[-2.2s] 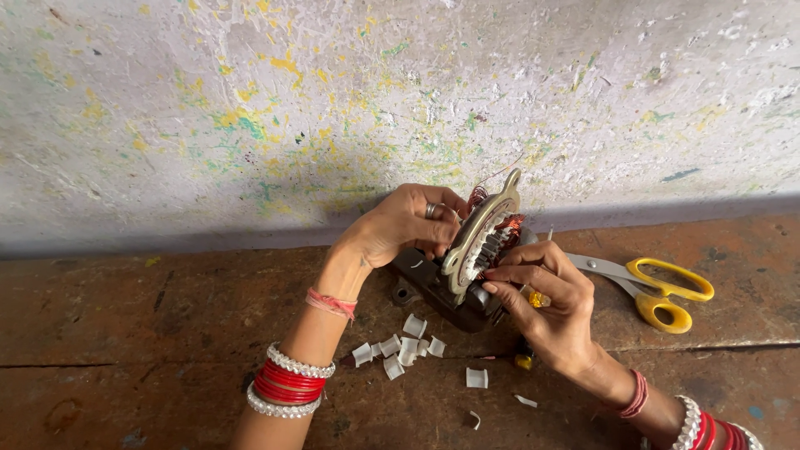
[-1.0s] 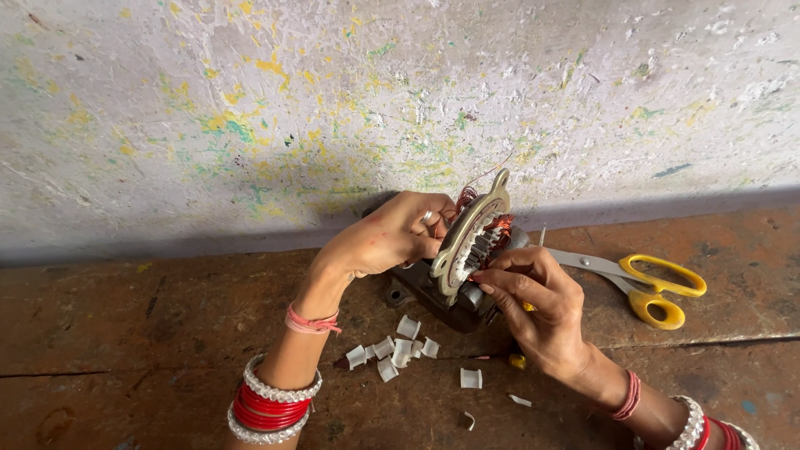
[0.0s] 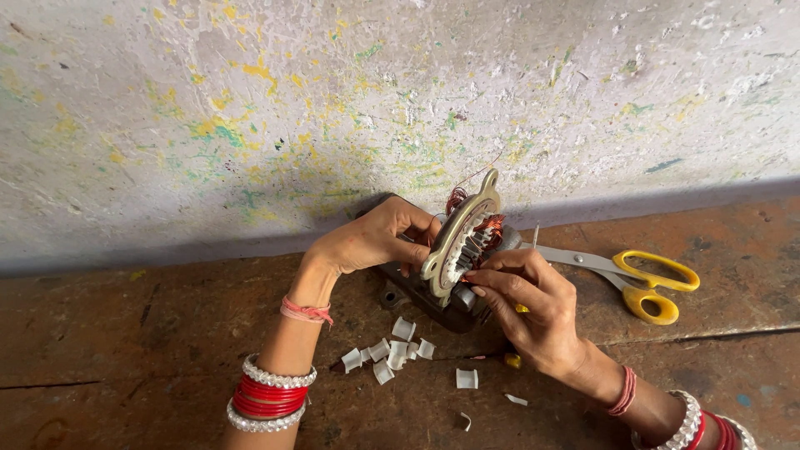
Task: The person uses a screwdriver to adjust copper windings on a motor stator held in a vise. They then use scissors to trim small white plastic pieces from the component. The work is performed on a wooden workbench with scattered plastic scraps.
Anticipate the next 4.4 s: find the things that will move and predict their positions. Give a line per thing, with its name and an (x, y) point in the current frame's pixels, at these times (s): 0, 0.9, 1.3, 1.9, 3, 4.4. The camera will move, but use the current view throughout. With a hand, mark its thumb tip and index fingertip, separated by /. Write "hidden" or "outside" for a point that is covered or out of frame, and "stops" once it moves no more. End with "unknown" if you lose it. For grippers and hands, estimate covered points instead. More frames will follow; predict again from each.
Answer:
left hand: (437, 266)/(441, 261) (448, 249)/(447, 246) (442, 255)/(445, 245) (438, 260)/(449, 257) (440, 249)/(451, 253) (444, 250)/(456, 240)
right hand: (478, 289)/(474, 277) (476, 292)/(469, 278) (480, 293)/(471, 279) (479, 294)/(471, 277) (471, 285)/(461, 264) (496, 289)/(480, 282)

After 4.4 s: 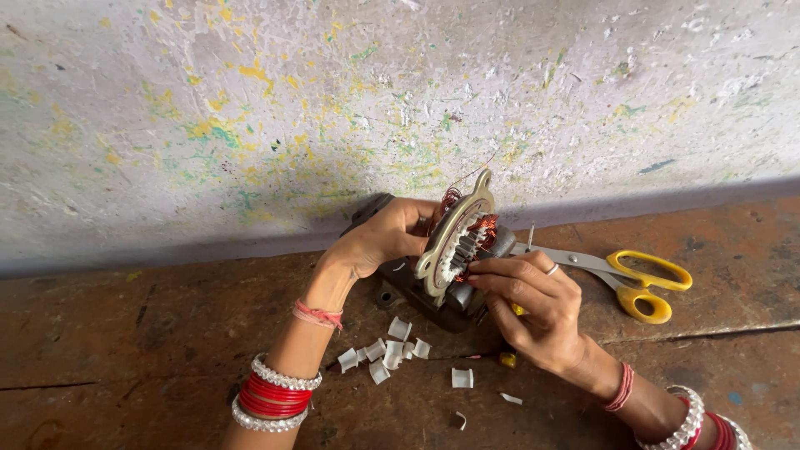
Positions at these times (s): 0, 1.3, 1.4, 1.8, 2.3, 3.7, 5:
left hand: (442, 250)/(453, 240) (441, 250)/(442, 251) (444, 250)/(444, 251) (445, 252)/(442, 249) (446, 244)/(457, 243) (442, 251)/(447, 245) (425, 250)/(430, 230)
right hand: (493, 288)/(477, 281) (488, 281)/(477, 264) (489, 280)/(476, 264) (489, 285)/(478, 243) (478, 284)/(461, 250) (470, 294)/(467, 275) (477, 289)/(471, 276)

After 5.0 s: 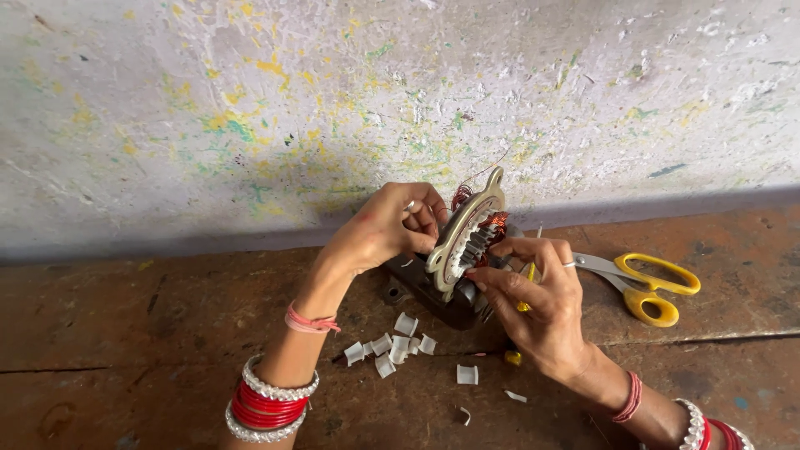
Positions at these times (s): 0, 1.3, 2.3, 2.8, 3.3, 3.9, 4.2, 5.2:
left hand: (434, 246)/(439, 226) (450, 249)/(451, 252) (447, 247)/(446, 245) (439, 250)/(447, 246) (438, 247)/(444, 245) (445, 251)/(453, 247) (438, 265)/(448, 259) (434, 259)/(449, 256)
right hand: (485, 286)/(480, 272) (480, 295)/(481, 275) (513, 281)/(489, 261) (531, 288)/(498, 262) (511, 275)/(491, 256) (481, 287)/(469, 260) (478, 287)/(468, 265) (486, 288)/(471, 272)

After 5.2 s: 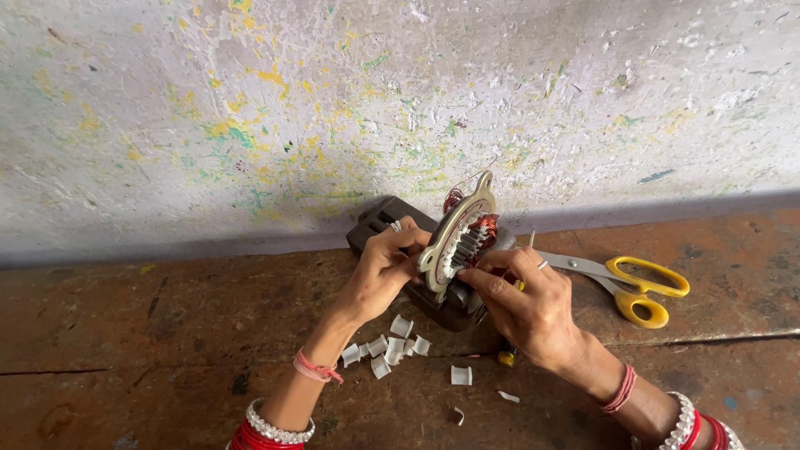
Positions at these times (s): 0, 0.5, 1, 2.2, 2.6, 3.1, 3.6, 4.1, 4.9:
left hand: (430, 258)/(444, 255) (438, 261)/(447, 262) (426, 263)/(436, 261) (470, 278)/(453, 265) (469, 277)/(451, 263) (468, 276)/(453, 261) (465, 275)/(448, 264) (466, 275)/(442, 266) (460, 278)/(433, 264)
right hand: (480, 285)/(465, 269) (492, 284)/(465, 269) (500, 288)/(465, 274) (513, 291)/(485, 253) (501, 289)/(489, 260) (498, 291)/(481, 253) (496, 293)/(480, 248) (499, 304)/(470, 254) (494, 291)/(457, 264)

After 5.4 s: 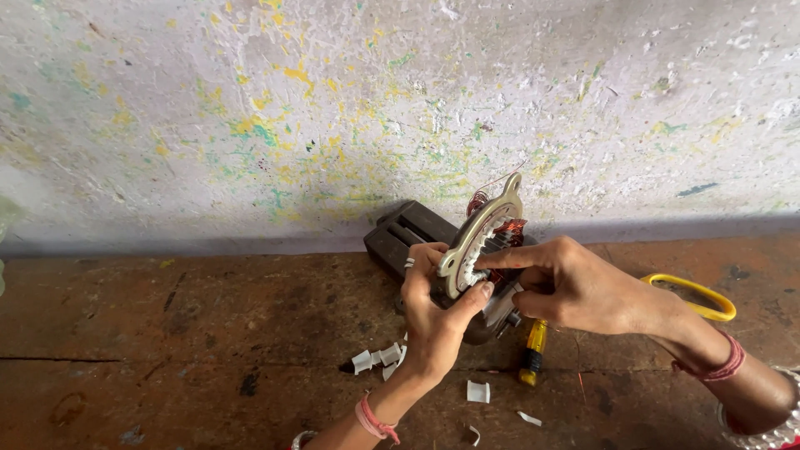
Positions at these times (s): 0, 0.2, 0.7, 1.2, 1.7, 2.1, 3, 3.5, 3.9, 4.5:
yellow-handled scissors: (662, 285) (662, 285) (662, 285) (662, 285) (662, 285) (636, 297) (647, 267) (625, 212) (570, 148) (526, 160)
small white plastic piece: hidden hidden (440, 363) (440, 363) (435, 363) (439, 352) (402, 257) (395, 239) (394, 137) (438, 132)
left hand: (487, 288)/(456, 277) (485, 291)/(456, 283) (425, 304)/(439, 269) (404, 334)/(393, 329) (437, 364)/(428, 349) (432, 343)/(434, 339) (403, 258)/(404, 253) (395, 242)/(397, 229) (401, 145)/(401, 142) (436, 143)/(439, 138)
right hand: (516, 308)/(466, 261) (507, 309)/(468, 266) (617, 297)/(606, 290) (658, 301)/(646, 292) (673, 316)/(669, 293) (685, 336)/(673, 293) (668, 299)/(681, 274) (627, 259)/(655, 252) (577, 199)/(608, 185) (563, 195)/(561, 180)

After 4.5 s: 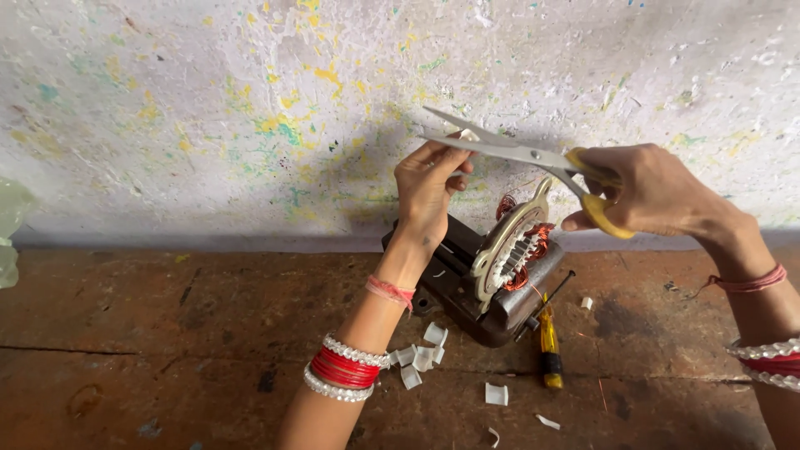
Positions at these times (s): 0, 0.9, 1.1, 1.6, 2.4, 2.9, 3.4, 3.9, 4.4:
yellow-handled scissors: (559, 165) (552, 181) (552, 181) (561, 169) (558, 171) (572, 157) (565, 163) (553, 173) (551, 175)
small white plastic piece: (468, 138) (472, 155) (471, 154) (474, 144) (468, 166) (480, 168) (472, 152) (474, 146) (470, 145)
left hand: (463, 149)/(465, 144) (468, 166)/(472, 164) (468, 165)/(471, 164) (467, 152)/(473, 146) (459, 168)/(479, 169) (477, 174)/(484, 158) (464, 155)/(462, 144) (464, 149)/(458, 148) (467, 149)/(459, 156)
right hand: (580, 203)/(578, 190) (564, 231)/(565, 190) (564, 235)/(592, 219) (581, 208)/(594, 208) (583, 210)/(597, 184) (578, 221)/(591, 169) (570, 215)/(592, 192) (561, 216)/(571, 187) (560, 240)/(572, 197)

